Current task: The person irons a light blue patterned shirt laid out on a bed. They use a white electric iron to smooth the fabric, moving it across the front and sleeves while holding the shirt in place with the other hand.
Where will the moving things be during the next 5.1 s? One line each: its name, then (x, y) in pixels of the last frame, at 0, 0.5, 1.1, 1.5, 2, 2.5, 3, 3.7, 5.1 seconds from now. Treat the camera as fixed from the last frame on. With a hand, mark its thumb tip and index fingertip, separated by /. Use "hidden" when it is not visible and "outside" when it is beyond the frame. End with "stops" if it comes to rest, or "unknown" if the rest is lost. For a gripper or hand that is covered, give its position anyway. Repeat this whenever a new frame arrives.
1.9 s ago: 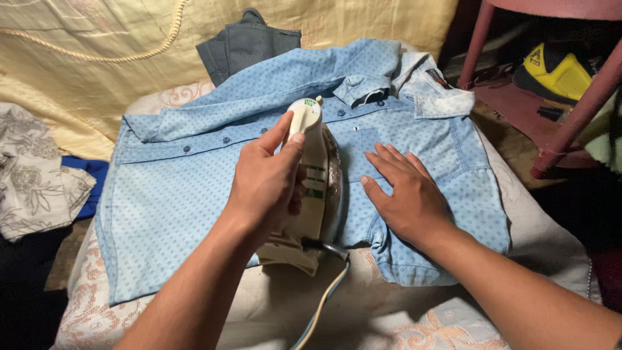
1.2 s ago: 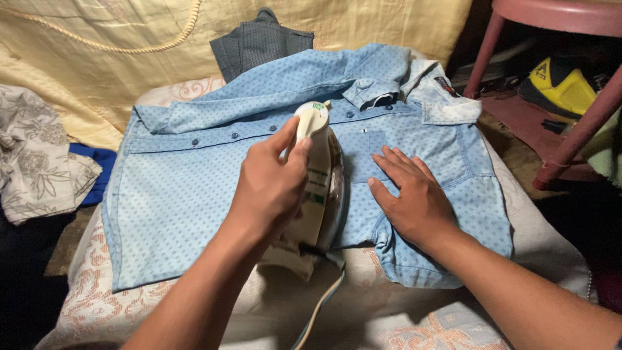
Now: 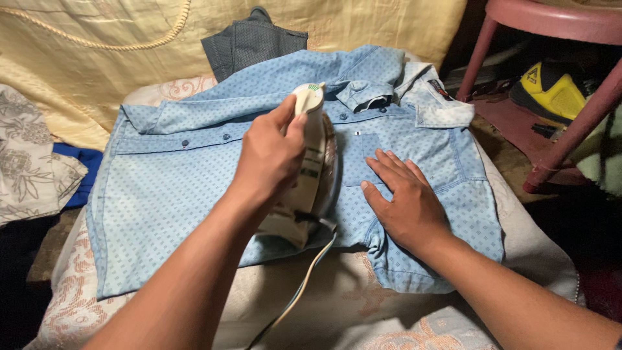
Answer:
white electric iron: (306, 167) (273, 206) (275, 166) (269, 170) (263, 186) (265, 160) (237, 204) (228, 179) (225, 167)
left hand: (303, 114)/(296, 92) (273, 145)/(268, 111) (269, 113)/(259, 92) (265, 116)/(260, 91) (253, 137)/(254, 110) (261, 111)/(261, 88) (228, 159)/(225, 131) (221, 127)/(217, 105) (214, 115)/(219, 96)

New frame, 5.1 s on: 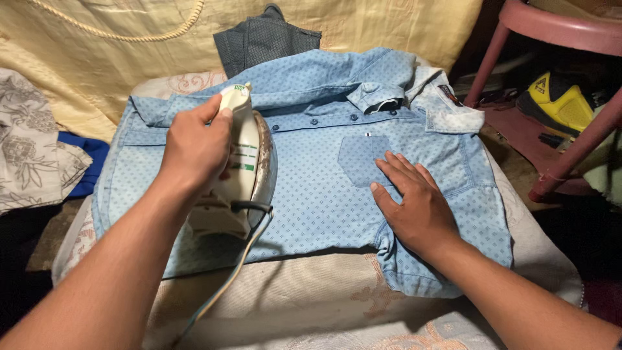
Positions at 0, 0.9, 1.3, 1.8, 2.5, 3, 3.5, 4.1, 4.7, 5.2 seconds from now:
white electric iron: (236, 162) (237, 165) (242, 158) (226, 209) (233, 164) (231, 168) (219, 216) (226, 184) (220, 183) (195, 195)
left hand: (229, 110)/(234, 92) (223, 117)/(220, 96) (230, 109)/(228, 90) (215, 161)/(216, 133) (222, 113)/(218, 94) (220, 118)/(214, 99) (210, 169)/(207, 141) (214, 135)/(215, 113) (209, 136)/(212, 115) (180, 147)/(180, 125)
right hand: (375, 186)/(379, 162) (374, 187)/(379, 161) (375, 186)/(380, 162) (390, 157)/(395, 154) (505, 10)/(493, 28) outside/(478, 13) (349, 98)/(353, 107) (328, 210)/(332, 177) stops

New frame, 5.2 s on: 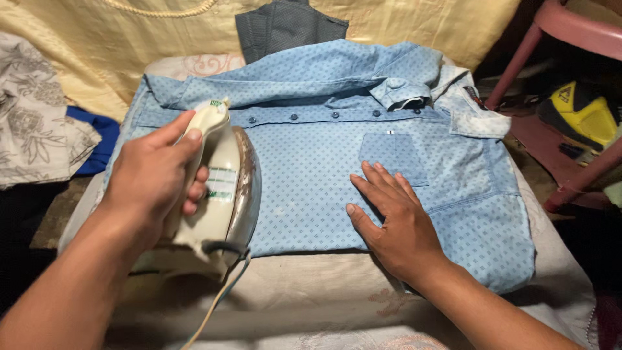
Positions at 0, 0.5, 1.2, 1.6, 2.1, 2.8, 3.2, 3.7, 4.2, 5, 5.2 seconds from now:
white electric iron: (211, 187) (214, 151) (198, 200) (200, 174) (200, 173) (185, 214) (190, 178) (164, 201) (152, 175) (140, 177) (139, 177)
left hand: (199, 136)/(199, 112) (203, 101)/(199, 79) (183, 151)/(183, 125) (186, 125)/(183, 101) (189, 124)/(185, 100) (171, 162)/(169, 140) (178, 131)/(179, 109) (152, 149)/(154, 123) (138, 126)/(140, 104) (128, 125)/(127, 101) (123, 127)/(123, 104)

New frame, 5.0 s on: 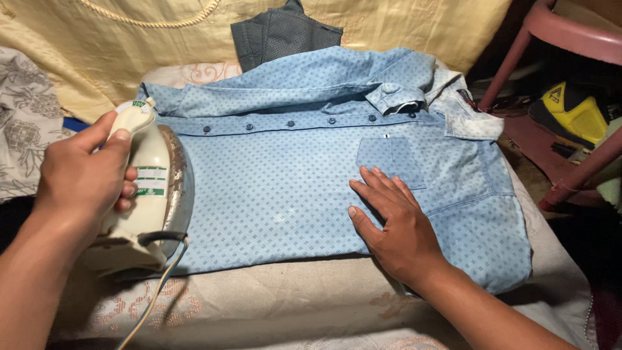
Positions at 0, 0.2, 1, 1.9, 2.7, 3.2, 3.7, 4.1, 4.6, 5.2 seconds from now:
white electric iron: (140, 185) (139, 186) (136, 174) (106, 216) (400, 187) (428, 167) (430, 171) (437, 179) (464, 152) (436, 182)
left hand: (128, 134)/(126, 110) (123, 136)/(122, 113) (122, 126)/(110, 102) (108, 165)/(104, 163) (430, 161)/(405, 171) (463, 138)/(440, 133) (467, 142)/(443, 131) (474, 155)/(452, 137) (494, 132)/(480, 131) (464, 156)/(454, 146)
right hand: (351, 211)/(351, 183) (351, 211)/(351, 184) (353, 214)/(353, 185) (380, 199)/(398, 175) (470, 214)/(490, 180) (468, 218)/(493, 188) (467, 220)/(494, 187) (474, 235)/(491, 201) (466, 222)/(496, 191) (491, 247)/(488, 216)

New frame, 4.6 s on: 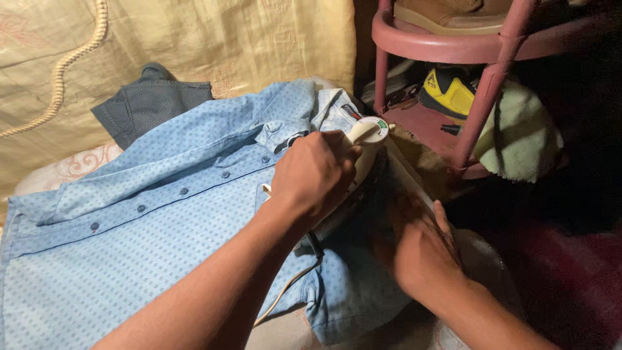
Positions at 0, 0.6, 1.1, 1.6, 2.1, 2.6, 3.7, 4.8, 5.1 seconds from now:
white electric iron: (338, 180) (317, 222) (304, 243) (325, 216) (316, 219) (263, 257) (280, 205) (321, 165) (333, 151)
left hand: (355, 156)/(348, 155) (330, 191)/(326, 178) (300, 235)/(315, 212) (327, 195)/(333, 167) (311, 204)/(340, 161) (269, 235)/(271, 197) (276, 185)/(275, 166) (317, 145)/(314, 122) (330, 134)/(325, 110)
right hand: (376, 235)/(395, 195) (400, 256)/(391, 225) (415, 233)/(421, 213) (473, 228)/(458, 241) (417, 234)/(432, 251) (419, 245)/(429, 253) (417, 241)/(429, 247) (376, 156)/(383, 142) (382, 155)/(384, 138)

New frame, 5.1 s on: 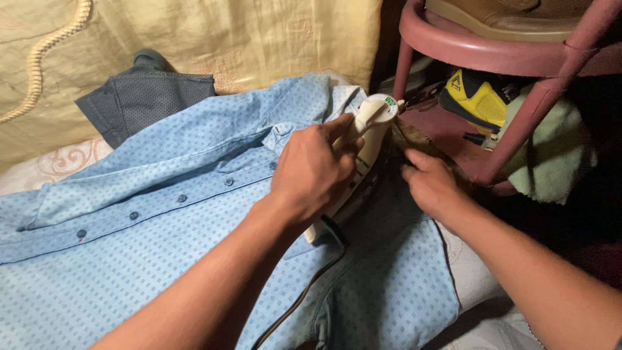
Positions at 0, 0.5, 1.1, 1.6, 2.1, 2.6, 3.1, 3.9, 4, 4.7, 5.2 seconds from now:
white electric iron: (353, 167) (355, 175) (312, 244) (271, 309) (287, 286) (276, 302) (240, 343) (334, 262) (337, 260) (278, 315) (306, 280)
left hand: (350, 149)/(346, 118) (354, 159)/(355, 133) (316, 224)/(318, 187) (270, 297)/(282, 234) (301, 259)/(298, 231) (284, 284)/(280, 252) (243, 330)/(243, 283) (354, 231)/(339, 208) (358, 226)/(341, 203) (281, 295)/(275, 255) (326, 249)/(314, 227)
right hand: (402, 165)/(404, 145) (405, 182)/(409, 163) (395, 261)/(407, 217) (388, 276)/(385, 241) (400, 266)/(404, 226) (406, 261)/(415, 220) (407, 261)/(418, 222) (407, 284)/(417, 245) (406, 278)/(415, 241) (397, 260)/(404, 220) (398, 260)/(405, 220)

